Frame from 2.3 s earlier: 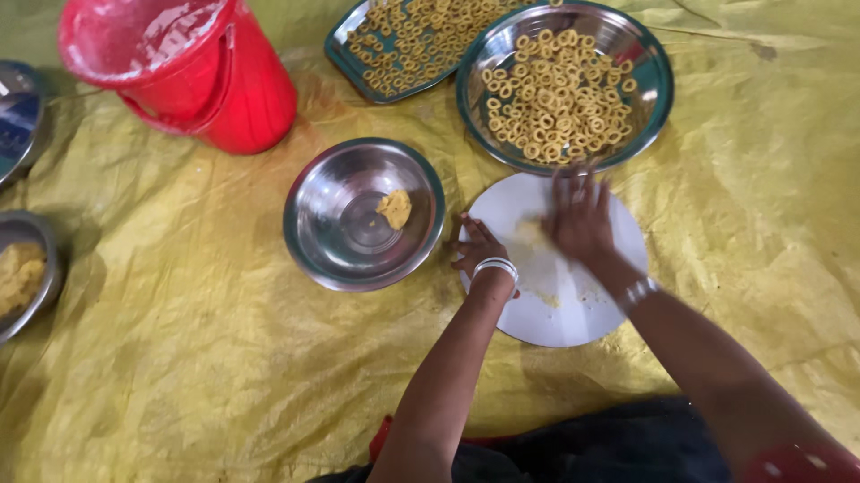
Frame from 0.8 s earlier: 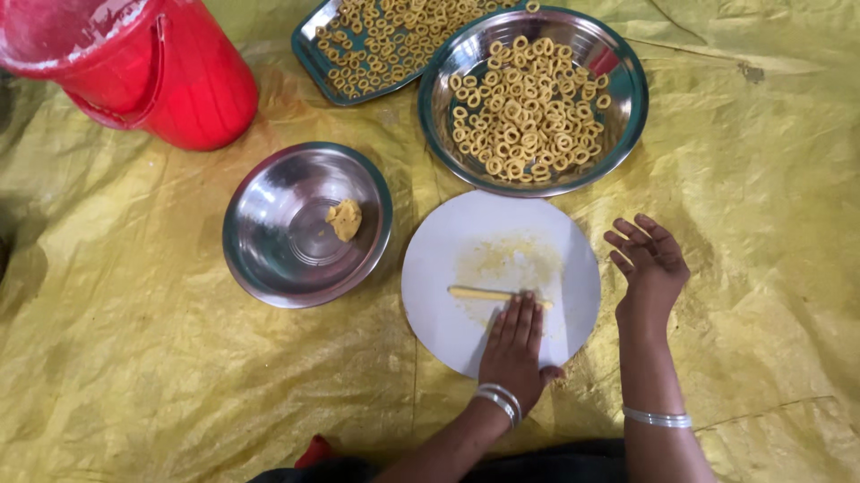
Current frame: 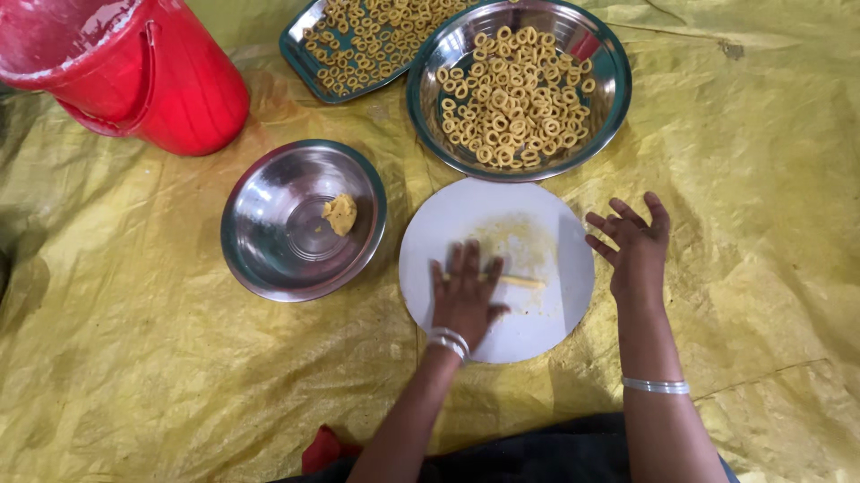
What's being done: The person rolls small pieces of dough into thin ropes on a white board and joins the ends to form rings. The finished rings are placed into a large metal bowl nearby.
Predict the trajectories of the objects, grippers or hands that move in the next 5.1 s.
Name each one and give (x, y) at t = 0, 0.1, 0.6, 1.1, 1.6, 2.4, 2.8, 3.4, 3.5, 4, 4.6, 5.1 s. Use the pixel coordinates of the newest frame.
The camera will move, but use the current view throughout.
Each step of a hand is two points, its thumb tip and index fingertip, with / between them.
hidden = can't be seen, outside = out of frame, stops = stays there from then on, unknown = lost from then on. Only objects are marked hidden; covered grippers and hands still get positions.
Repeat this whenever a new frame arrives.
long yellow dough rope: (503, 279) (496, 272) (453, 264) (478, 277) (470, 245) (478, 261) (506, 305) (510, 296) (517, 319) (500, 250) (507, 278) (514, 320)
left hand: (510, 307)/(500, 260) (496, 282)/(487, 252) (532, 285)/(513, 227) (570, 283)/(532, 226) (563, 224)/(530, 170) (571, 258)/(542, 204) (536, 324)/(494, 271) (530, 309)/(490, 258) (540, 351)/(500, 294) (514, 223)/(482, 174) (503, 277)/(471, 226) (519, 355)/(494, 294)
right hand: (618, 223)/(650, 197) (617, 224)/(649, 197) (619, 220)/(651, 199) (616, 225)/(645, 205) (615, 226)/(645, 208) (613, 228)/(643, 211) (609, 228)/(636, 212) (604, 229)/(629, 214) (602, 231)/(625, 214) stops

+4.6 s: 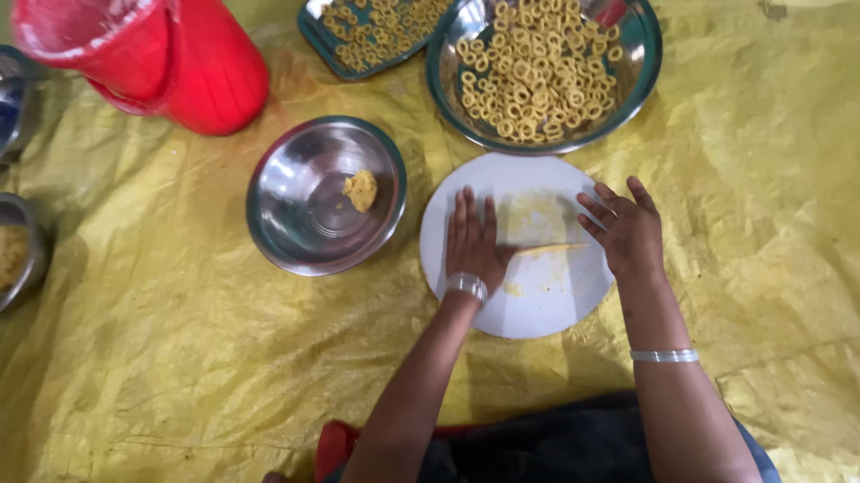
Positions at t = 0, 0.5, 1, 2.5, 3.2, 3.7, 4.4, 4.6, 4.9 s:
long yellow dough rope: (523, 250) (530, 291) (514, 230) (492, 259) (499, 250) (507, 244) (488, 247) (490, 246) (480, 235)
left hand: (518, 248)/(486, 198) (536, 326)/(510, 265) (529, 223)/(514, 164) (580, 277)/(560, 214) (588, 251)/(565, 195) (591, 238)/(576, 191) (428, 227)/(422, 220) (481, 198)/(472, 188) (576, 246)/(557, 182)
right hand: (611, 199)/(634, 180) (617, 199)/(639, 181) (617, 200)/(638, 180) (620, 198)/(638, 179) (625, 197)/(642, 177) stops

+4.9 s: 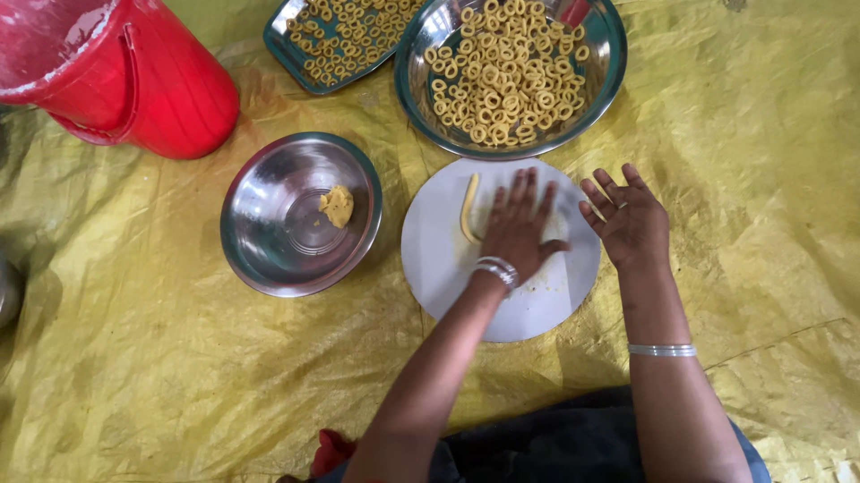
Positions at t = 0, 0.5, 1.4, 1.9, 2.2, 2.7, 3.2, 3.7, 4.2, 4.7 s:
long yellow dough rope: (472, 236) (477, 234) (464, 249) (462, 251) (458, 248) (463, 258) (456, 235) (457, 231) (473, 227) (490, 187)
left hand: (567, 243)/(545, 180) (580, 284)/(563, 219) (574, 261)/(549, 205) (569, 276)/(540, 218) (569, 271)/(548, 215) (565, 308)/(542, 244) (511, 264)/(503, 226) (457, 249)/(474, 248) (462, 218)/(468, 215) (535, 280)/(508, 227)

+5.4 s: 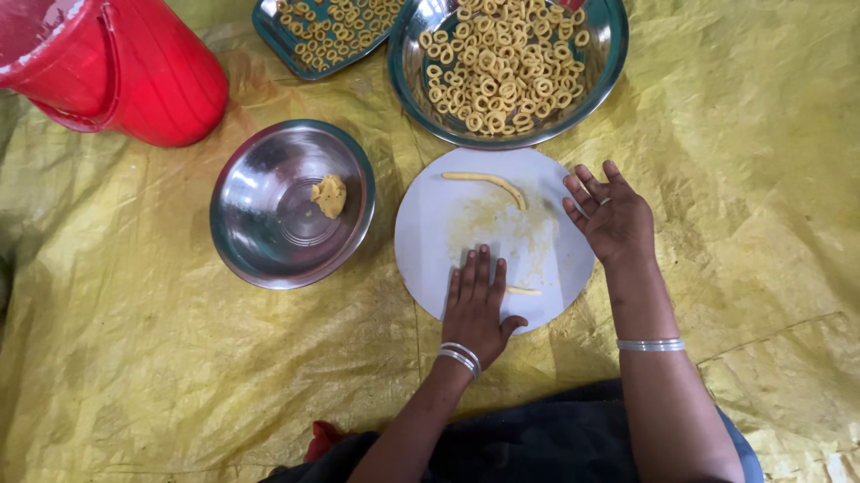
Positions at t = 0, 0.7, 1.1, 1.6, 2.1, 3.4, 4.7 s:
small yellow dough piece: (513, 290) (517, 282) (497, 275) (472, 266) (483, 226) (481, 243) (473, 273)
left hand: (529, 313)/(500, 251) (536, 308)/(509, 249) (543, 240)/(511, 188) (532, 366)/(527, 321) (488, 264)/(498, 256) (474, 231)/(466, 204) (472, 259)/(470, 236)
right hand: (609, 179)/(606, 165) (600, 184)/(601, 167) (607, 180)/(602, 167) (480, 244)/(477, 229) (488, 222)/(487, 215) (488, 238)/(491, 212) (482, 269)/(480, 261)

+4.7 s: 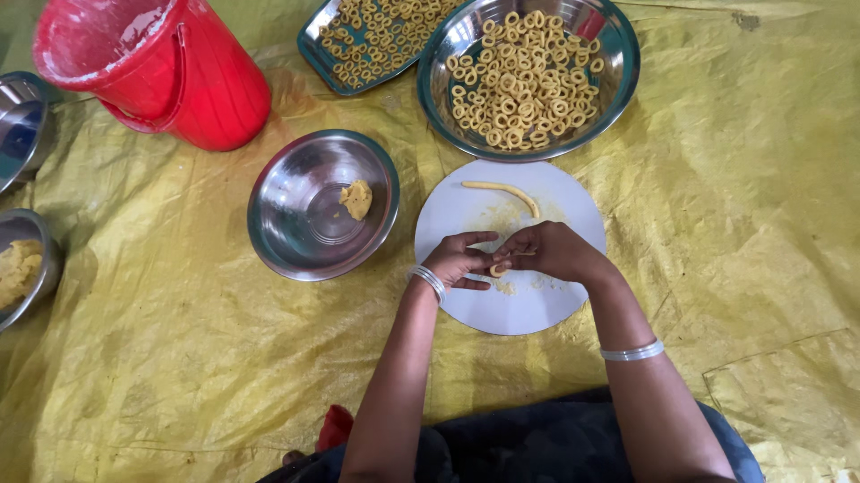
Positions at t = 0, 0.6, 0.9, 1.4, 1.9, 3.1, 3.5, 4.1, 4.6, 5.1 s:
small yellow dough piece: (497, 270) (504, 208) hidden hidden hidden hidden hidden hidden hidden hidden
small yellow dough piece: hidden hidden hidden hidden hidden hidden (496, 277) (480, 264) (480, 236) (496, 223)
left hand: (497, 256)/(495, 237) (498, 197)/(496, 186) (496, 114)/(489, 95) (541, 284)/(532, 224) (536, 324)/(528, 260) (553, 278)/(531, 215) (421, 245)/(424, 214) (504, 298)/(511, 314) (486, 269)/(489, 261) (479, 246)/(479, 241)
right hand: (506, 264)/(505, 258) (530, 245)/(525, 247) (529, 240)/(523, 237) (559, 195)/(561, 178) (572, 202)/(572, 173) (566, 203)/(573, 174) (501, 260)/(498, 246) (482, 280)/(486, 259) (486, 239)/(485, 231) (502, 223)/(500, 211)

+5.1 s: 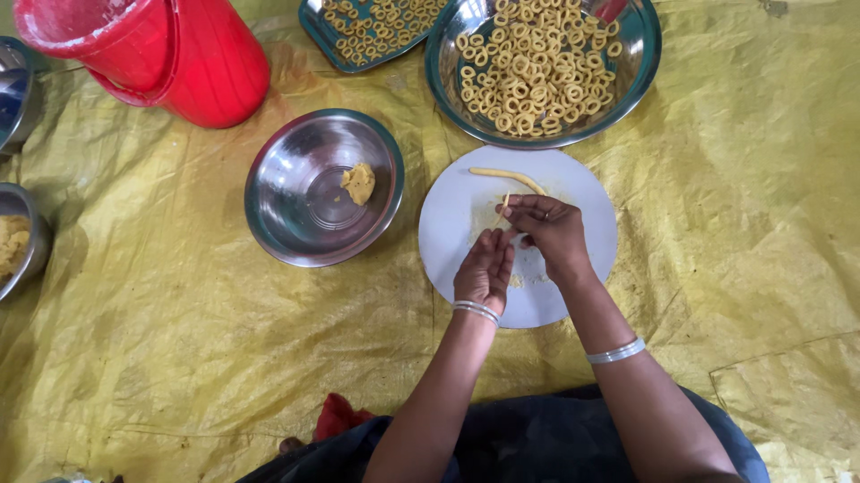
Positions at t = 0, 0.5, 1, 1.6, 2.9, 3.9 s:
long yellow dough rope: (515, 174) (515, 174) (515, 174) (515, 174) (515, 174) (512, 224)
left hand: (485, 236)/(485, 231) (486, 216)/(485, 207) (499, 225)/(493, 207) (500, 226)/(487, 197) (499, 145)/(501, 133) (492, 221)/(493, 216)
right hand: (511, 213)/(509, 201) (512, 221)/(509, 208) (513, 223)/(510, 216) (518, 219)/(507, 200) (572, 203)/(569, 189) (551, 237)/(553, 228)

